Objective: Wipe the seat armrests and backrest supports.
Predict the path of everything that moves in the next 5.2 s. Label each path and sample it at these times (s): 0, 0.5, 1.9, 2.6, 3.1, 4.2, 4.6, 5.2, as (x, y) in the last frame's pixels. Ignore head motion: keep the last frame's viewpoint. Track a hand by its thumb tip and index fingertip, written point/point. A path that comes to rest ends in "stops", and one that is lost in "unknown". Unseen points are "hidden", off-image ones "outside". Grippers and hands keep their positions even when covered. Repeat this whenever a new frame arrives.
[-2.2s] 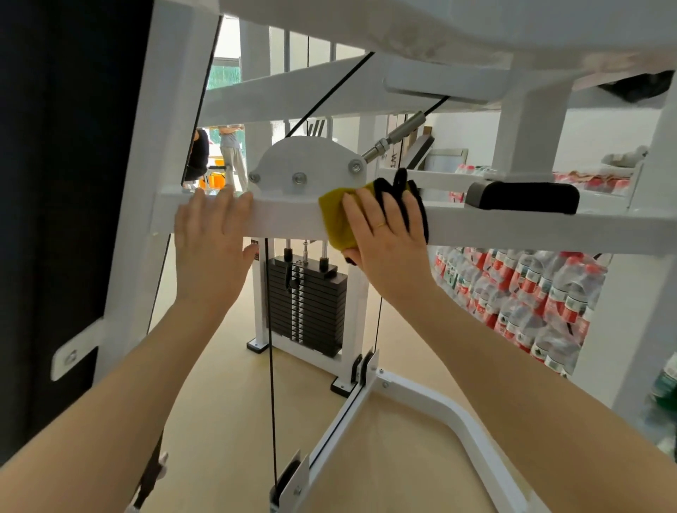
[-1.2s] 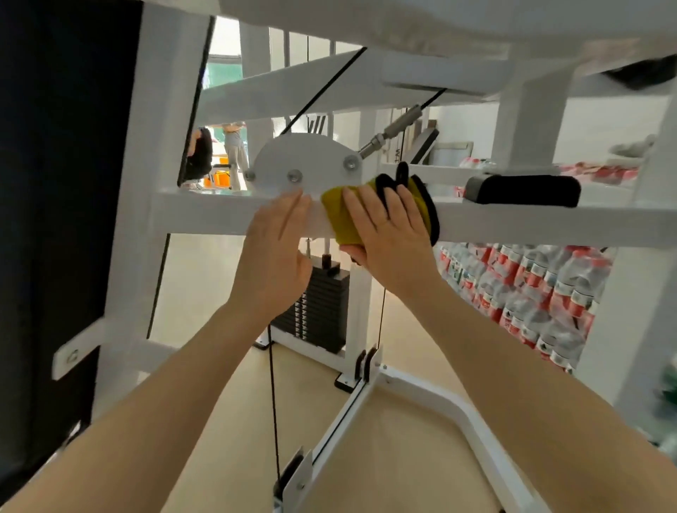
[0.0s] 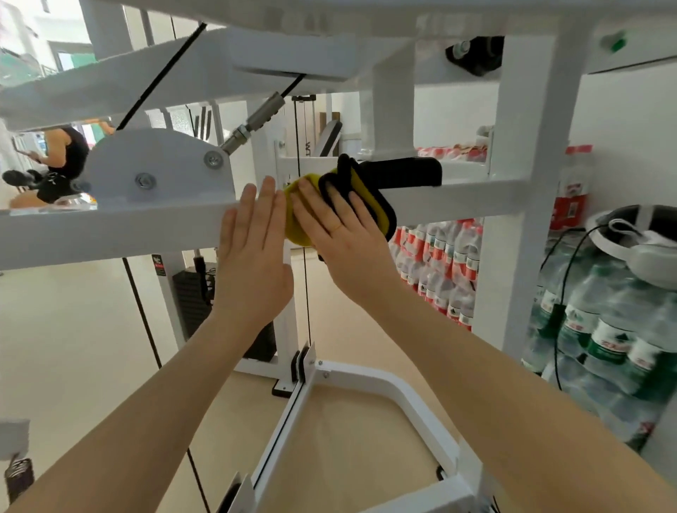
yellow and black cleaning cloth: (338, 201) (448, 204) (530, 146) (521, 253) (530, 266) (536, 248) (533, 262) (529, 317)
left hand: (268, 253)/(273, 185) (325, 248)/(334, 195) (454, 207)/(464, 179) (456, 226)/(465, 181) (512, 256)/(501, 228) (529, 246)/(507, 214) (517, 276)/(497, 241) (518, 308)/(483, 272)
right hand: (324, 224)/(301, 191) (426, 230)/(434, 189) (514, 164)/(541, 121) (495, 263)/(550, 219) (534, 251)/(557, 218) (537, 243)/(532, 229) (531, 258)/(521, 242) (520, 309)/(516, 290)

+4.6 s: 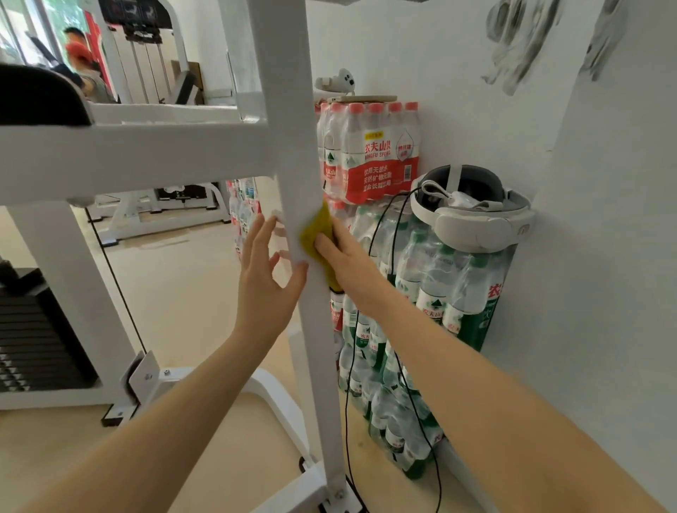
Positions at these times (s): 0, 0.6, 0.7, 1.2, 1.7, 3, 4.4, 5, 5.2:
yellow and black cleaning cloth: (319, 239) (328, 305) (329, 331) (330, 352) (330, 339) (341, 457) (333, 337) (337, 417) (333, 366)
left hand: (301, 259)/(271, 215) (312, 297)/(272, 255) (314, 321)/(276, 284) (302, 350)/(291, 319) (302, 376)/(293, 343) (320, 433)/(302, 397) (315, 375)/(297, 341) (311, 381)/(293, 345) (308, 378)/(297, 344)
right hand: (314, 234)/(307, 214) (317, 296)/(312, 274) (319, 327)/(317, 301) (320, 357)/(326, 329) (320, 350)/(327, 320) (336, 462)/(339, 432) (316, 366)/(326, 313) (330, 435)/(327, 395) (326, 375)/(327, 335)

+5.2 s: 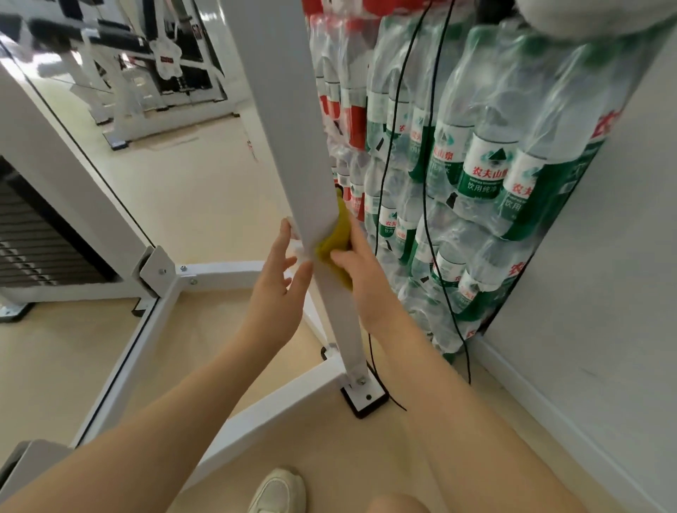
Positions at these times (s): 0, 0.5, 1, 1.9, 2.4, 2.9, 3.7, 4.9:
yellow and black cleaning cloth: (336, 239) (314, 165) outside outside outside (308, 200) (310, 225) (340, 323)
left hand: (306, 258)/(289, 214) (237, 110)/(208, 31) outside (123, 71)/(158, 53) (272, 197)/(251, 150) (297, 286)/(281, 228) (321, 313)/(311, 268) (295, 360)/(299, 324)
right hand: (327, 249)/(328, 196) (314, 167)/(313, 104) outside (208, 12)/outside (231, 55)/(237, 7) (302, 231)/(305, 206) (296, 252)/(303, 237) (349, 339)/(338, 319)

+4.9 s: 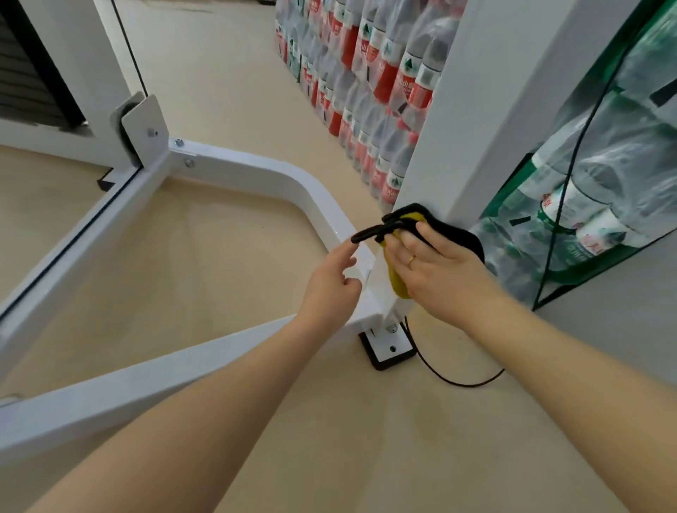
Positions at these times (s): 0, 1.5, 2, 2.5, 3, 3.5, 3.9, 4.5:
yellow and black cleaning cloth: (418, 245) (398, 293) (393, 370) (329, 373) (318, 328) (317, 321) (331, 344) (346, 364)
left hand: (345, 280)/(359, 234) (320, 332)/(340, 298) (301, 355)/(326, 322) (235, 360)/(262, 324) (269, 348)/(271, 307) (269, 348)/(273, 313) (313, 318)/(322, 309) (330, 345)/(337, 334)
right hand: (429, 269)/(412, 241) (395, 310)/(394, 303) (401, 357)/(396, 349) (337, 357)/(333, 341) (322, 328)/(320, 304) (306, 319)/(331, 289) (331, 335)/(336, 320) (334, 344)/(338, 328)

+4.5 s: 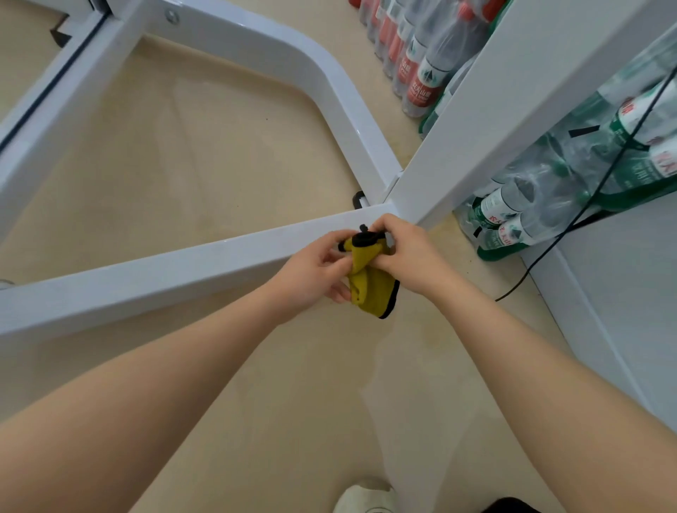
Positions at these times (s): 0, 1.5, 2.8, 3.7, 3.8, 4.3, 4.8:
yellow and black cleaning cloth: (370, 275) (363, 228) (307, 243) (213, 264) (151, 280) (182, 274) (176, 275)
left hand: (356, 253)/(364, 243) (275, 261)/(271, 218) (82, 340)/(79, 279) (68, 336)/(68, 283) (53, 335)/(50, 276) outside (68, 339)/(48, 266)
right hand: (357, 254)/(363, 237) (353, 235)/(341, 204) (277, 270)/(274, 221) (178, 291)/(153, 240) (107, 325)/(81, 252) (151, 289)/(127, 236) (154, 313)/(116, 248)

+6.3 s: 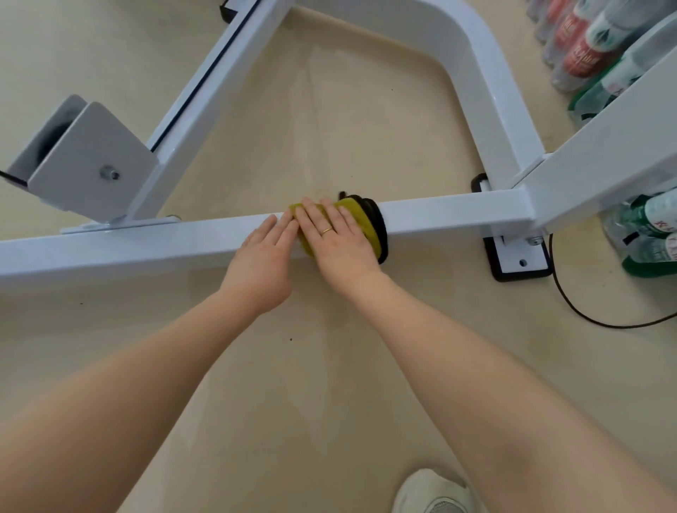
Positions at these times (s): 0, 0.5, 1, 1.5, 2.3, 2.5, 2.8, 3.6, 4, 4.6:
yellow and black cleaning cloth: (342, 226) (346, 229) (257, 243) (114, 254) (43, 266) (1, 266) outside (51, 252) (152, 248) (248, 241)
left hand: (276, 262)/(294, 207) (225, 267)/(234, 212) (89, 321)/(73, 261) (29, 310)/outside outside outside outside outside (33, 308)/(33, 247) (139, 280)/(145, 225)
right hand: (318, 233)/(298, 195) (330, 236)/(307, 190) (248, 249)/(224, 210) (113, 280)/(63, 247) (21, 276)/(17, 240) outside outside (52, 273)/(32, 241) (153, 288)/(151, 247) (241, 248)/(222, 200)

